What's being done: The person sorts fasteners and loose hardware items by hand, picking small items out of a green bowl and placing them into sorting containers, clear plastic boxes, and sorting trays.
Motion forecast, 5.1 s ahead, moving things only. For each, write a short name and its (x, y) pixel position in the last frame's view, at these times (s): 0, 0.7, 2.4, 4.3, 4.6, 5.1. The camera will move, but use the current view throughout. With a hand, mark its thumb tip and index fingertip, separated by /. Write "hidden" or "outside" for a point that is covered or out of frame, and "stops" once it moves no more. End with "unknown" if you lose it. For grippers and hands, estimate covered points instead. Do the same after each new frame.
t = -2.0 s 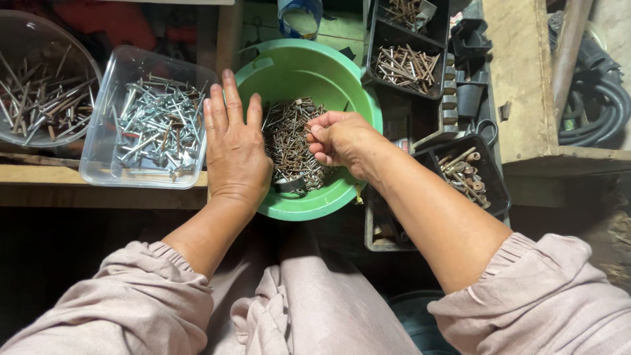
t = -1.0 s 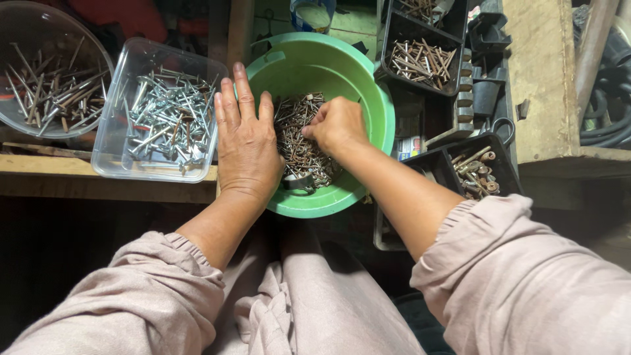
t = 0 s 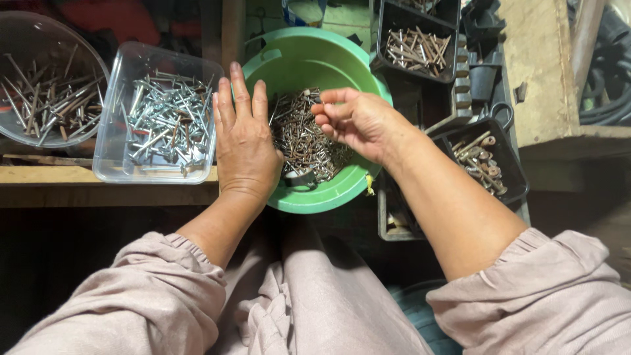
left hand: (270, 148)/(258, 82) (273, 146)/(263, 87) (279, 143)/(271, 96) (274, 159)/(269, 99) (280, 160)/(269, 95) (280, 159)/(273, 101)
right hand: (327, 108)/(321, 99) (303, 141)/(309, 134) unknown

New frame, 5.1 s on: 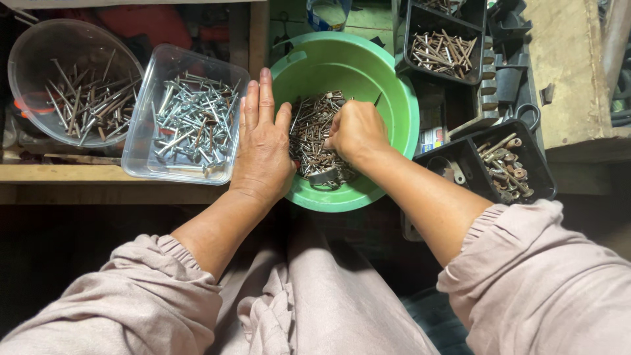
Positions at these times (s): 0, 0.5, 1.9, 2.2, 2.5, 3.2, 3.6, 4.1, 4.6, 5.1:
left hand: (294, 160)/(288, 102) (289, 155)/(289, 105) (291, 155)/(290, 120) (287, 153)/(289, 119) (286, 152)/(288, 119) (288, 157)/(284, 111) (291, 153)/(288, 108) (289, 155)/(286, 113) (291, 155)/(286, 114) (291, 154)/(289, 118)
right hand: (327, 145)/(334, 135) (330, 146)/(333, 135) (334, 128)/(334, 123) (344, 104)/(338, 108) (340, 102)/(331, 107) (337, 19)/(328, 15) (318, 149)/(309, 130) (335, 112)/(337, 120) (346, 101)/(331, 109) (320, 145)/(313, 132)

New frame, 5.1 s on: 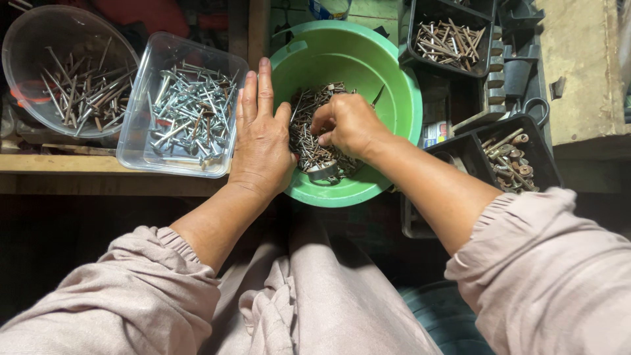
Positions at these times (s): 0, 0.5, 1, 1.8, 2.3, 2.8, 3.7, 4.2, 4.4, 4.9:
right hand: (321, 141)/(314, 127) (329, 137)/(327, 124) (324, 135)/(327, 127) (343, 96)/(338, 95) (339, 25)/(334, 17) (322, 133)/(316, 122) (324, 124)/(310, 116) (326, 103)/(327, 97) (327, 88)/(328, 87) (353, 40)/(356, 30)

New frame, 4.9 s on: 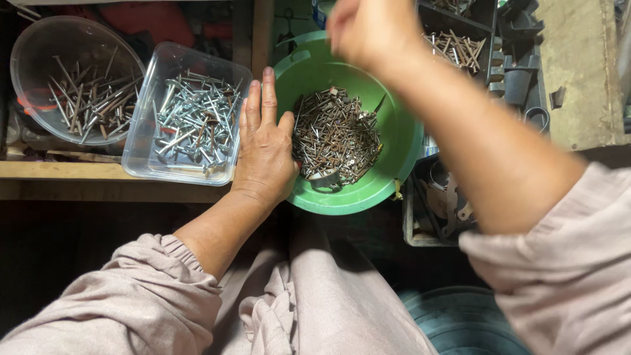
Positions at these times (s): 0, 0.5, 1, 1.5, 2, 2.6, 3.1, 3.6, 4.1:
left hand: (296, 158)/(291, 120) (290, 145)/(293, 118) stops
right hand: (357, 49)/(360, 40) (312, 165)/(297, 158) (345, 118)/(353, 106) (352, 121)/(351, 117) (342, 109)/(344, 104) (338, 103)/(331, 88) (354, 140)/(352, 130) (349, 96)/(350, 101) (360, 151)/(358, 138)

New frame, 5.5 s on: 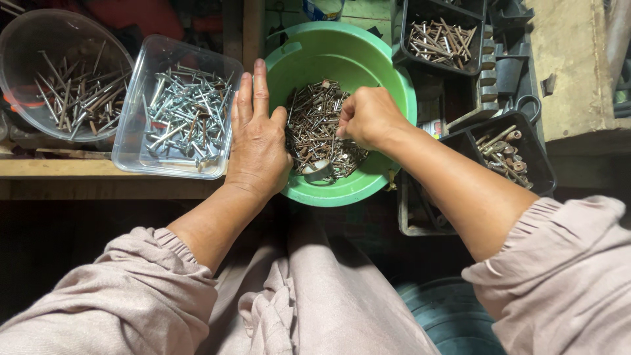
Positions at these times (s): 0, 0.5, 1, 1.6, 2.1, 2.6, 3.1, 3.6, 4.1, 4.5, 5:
metal ring: (317, 172) (317, 172) (317, 172) (318, 103) (307, 95) stops
left hand: (277, 142)/(282, 122) (276, 144)/(280, 121) (274, 143)/(279, 124) (276, 143)/(280, 110) (284, 149)/(281, 93) (279, 145)/(281, 92) (284, 149)/(280, 92) stops
right hand: (339, 135)/(345, 129) (338, 17)/(332, 26) unknown

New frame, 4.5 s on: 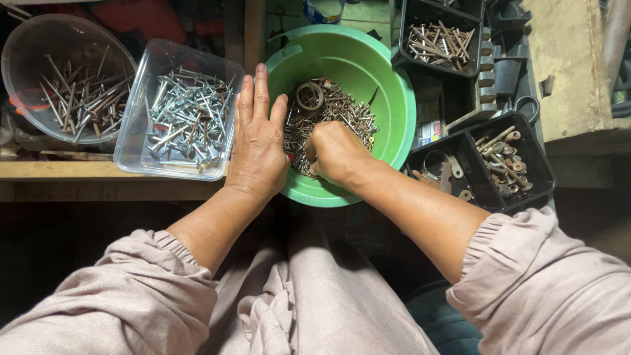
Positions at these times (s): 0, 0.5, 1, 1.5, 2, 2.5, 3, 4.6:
right hand: (314, 170)/(312, 157) (312, 143)/(320, 143) (315, 155)/(318, 151) (304, 166)/(311, 160) (320, 120)/(324, 123) (309, 150)/(310, 140) (314, 154)/(311, 144) (335, 47)/(323, 46)

